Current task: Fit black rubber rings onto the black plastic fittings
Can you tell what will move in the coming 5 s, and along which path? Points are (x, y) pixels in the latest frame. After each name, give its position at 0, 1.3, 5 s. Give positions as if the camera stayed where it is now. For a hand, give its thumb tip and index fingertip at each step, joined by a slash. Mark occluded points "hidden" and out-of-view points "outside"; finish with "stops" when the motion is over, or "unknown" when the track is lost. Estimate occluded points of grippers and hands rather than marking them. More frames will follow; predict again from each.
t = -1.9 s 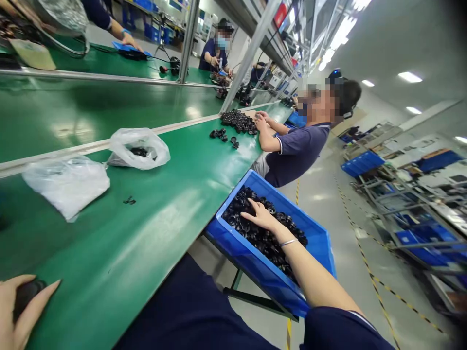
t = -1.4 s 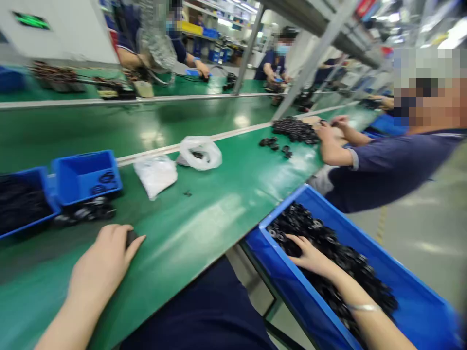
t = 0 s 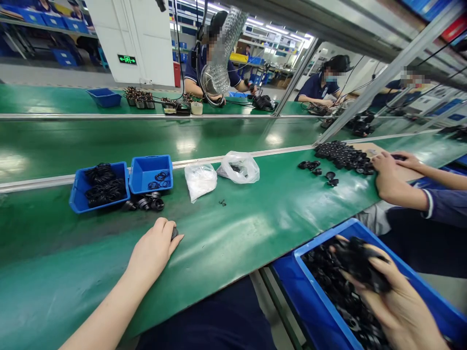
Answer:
black plastic cap: (174, 233) (149, 221) hidden
handful of black plastic caps: (359, 262) (173, 207) (163, 199)
left hand: (179, 234)/(173, 230) (169, 222)/(143, 197) outside
right hand: (367, 258)/(351, 237) (174, 217)/(170, 195) (145, 225)/(134, 214)

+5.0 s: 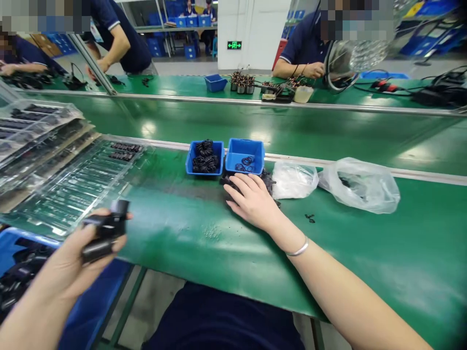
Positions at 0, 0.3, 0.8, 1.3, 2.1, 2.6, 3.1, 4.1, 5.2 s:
black cylindrical plastic fitting: (120, 210) (212, 226) (238, 202) (238, 209) (240, 223) (227, 224) (227, 213) (214, 215) (227, 217)
black cylindrical plastic fitting: hidden (199, 233) (209, 222) (209, 223) (227, 212) (214, 220) (216, 212) (202, 216) (218, 217)
black cylindrical plastic fitting: (97, 250) (189, 251) (201, 240) (203, 238) (213, 243) (189, 240) (173, 236) (185, 258) hidden
left hand: (117, 220)/(128, 212) (194, 227)/(201, 221) (205, 216)/(214, 215) (204, 217)/(215, 216) (214, 219)/(223, 219) (194, 226)/(198, 212) (177, 223)/(182, 212) (192, 240)/(201, 226) (191, 224)/(193, 206)
right hand: (229, 203)/(223, 189) (218, 244)/(208, 215) (244, 198)/(233, 195) (240, 203)/(234, 202) (232, 211)/(225, 210) (216, 227)/(209, 214) (215, 218)/(211, 208) (194, 243)/(180, 234) (216, 230)/(216, 209)

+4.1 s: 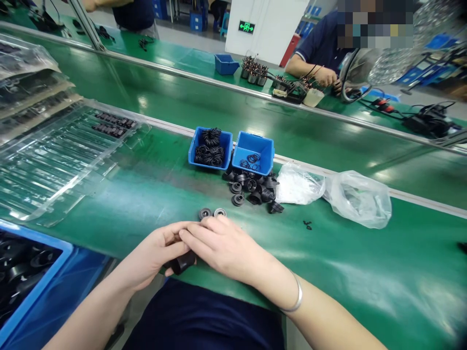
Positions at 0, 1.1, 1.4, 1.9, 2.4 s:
black cylindrical plastic fitting: (220, 214) (230, 217) (229, 220) (228, 216) (228, 213)
black cylindrical plastic fitting: (206, 214) (219, 214) (220, 213) (218, 209) (218, 207)
black cylindrical plastic fitting: hidden (206, 215) (209, 209) (208, 204) (209, 204)
black cylindrical plastic fitting: hidden (187, 211) (199, 205) (195, 200) (198, 201)
black cylindrical plastic fitting: (185, 261) hidden hidden hidden (166, 202)
left hand: (196, 241)/(202, 224) (192, 220)/(195, 201) (203, 214)/(204, 200) (204, 209)/(204, 195) (170, 189)/(170, 178)
right hand: (197, 245)/(182, 233) (218, 230)/(220, 207) (213, 222)/(219, 209) (214, 217)/(217, 202) (214, 222)/(224, 199)

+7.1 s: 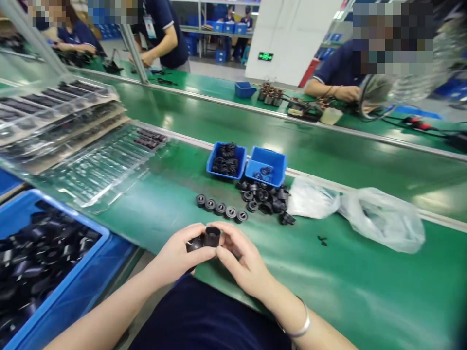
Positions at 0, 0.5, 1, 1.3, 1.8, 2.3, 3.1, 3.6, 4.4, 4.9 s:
black cylindrical plastic fitting: (212, 236) (231, 233) (247, 232) (246, 232) (241, 227) stops
black cylindrical plastic fitting: hidden hidden (210, 231) (213, 225) (229, 225) stops
black cylindrical plastic fitting: hidden hidden (207, 242) (206, 238) (204, 232) (203, 226) (214, 220) (218, 219) stops
black cylindrical plastic fitting: (131, 264) (207, 262) (196, 254) (199, 250) (196, 247) (193, 245) hidden hidden (197, 218) (207, 214)
left hand: (216, 250)/(215, 243) (220, 228)/(220, 245) (214, 220)/(216, 234) (218, 223)/(219, 225) (227, 231)/(227, 218) (212, 223)/(212, 215) (219, 226)/(216, 214) (214, 217)/(207, 207) (200, 223)/(201, 209) (203, 222)/(205, 206)
right hand: (218, 251)/(211, 227) (232, 235)/(228, 228) (242, 237)/(248, 227) (243, 238)/(247, 221) (244, 238)/(249, 215) (251, 236)/(254, 219) (253, 235)/(250, 224) (254, 236)/(248, 228) stops

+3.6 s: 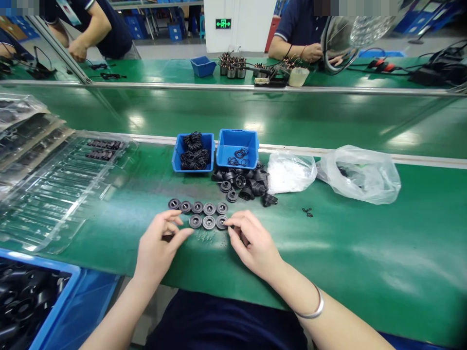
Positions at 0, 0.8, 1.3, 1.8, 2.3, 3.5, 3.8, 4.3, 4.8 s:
black cylindrical plastic fitting: (222, 208) (222, 208) (222, 208) (222, 208) (222, 208) (222, 208) (219, 209) (228, 215) (236, 221)
black cylindrical plastic fitting: (198, 207) (198, 207) (198, 207) (198, 207) (198, 207) (198, 207) (198, 207) (209, 218) (211, 219)
black cylindrical plastic fitting: (185, 206) (185, 206) (185, 206) (185, 206) (185, 206) (185, 206) (185, 207) (191, 212) (198, 217)
black cylindrical plastic fitting: (222, 223) (222, 223) (222, 223) (222, 223) (222, 223) (222, 223) (221, 222) (229, 229) (236, 236)
black cylindrical plastic fitting: (209, 223) (209, 223) (209, 223) (209, 223) (209, 223) (209, 223) (209, 223) (220, 233) (222, 234)
black cylindrical plastic fitting: (195, 222) (195, 222) (195, 222) (195, 222) (195, 222) (195, 222) (195, 222) (207, 231) (209, 233)
black cylindrical plastic fitting: hidden (173, 227) (183, 219) (183, 219) (183, 219) (183, 219) (182, 219) (195, 230) (196, 230)
black cylindrical plastic fitting: hidden hidden hidden hidden outside (168, 217) (172, 218) (177, 223) (182, 227)
left hand: (186, 223)/(179, 213) (175, 232)/(175, 216) (178, 230)/(177, 213) outside outside (174, 227)/(166, 196) (189, 238)/(192, 196) (206, 242)/(208, 210) (190, 186)/(194, 170)

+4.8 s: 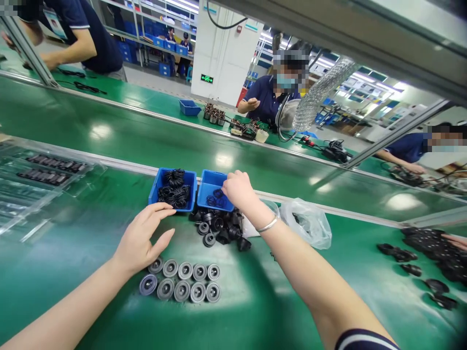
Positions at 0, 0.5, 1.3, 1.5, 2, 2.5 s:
black rubber ring: hidden hidden hidden hidden (217, 195) (214, 187)
left hand: (168, 230)/(176, 213) (164, 233)/(172, 219) (166, 234)/(174, 222) stops
right hand: (223, 186)/(226, 191) (221, 187)/(221, 190) (219, 189)/(219, 190) (219, 192)/(219, 191) (220, 196)/(217, 194) (219, 188)/(214, 188)

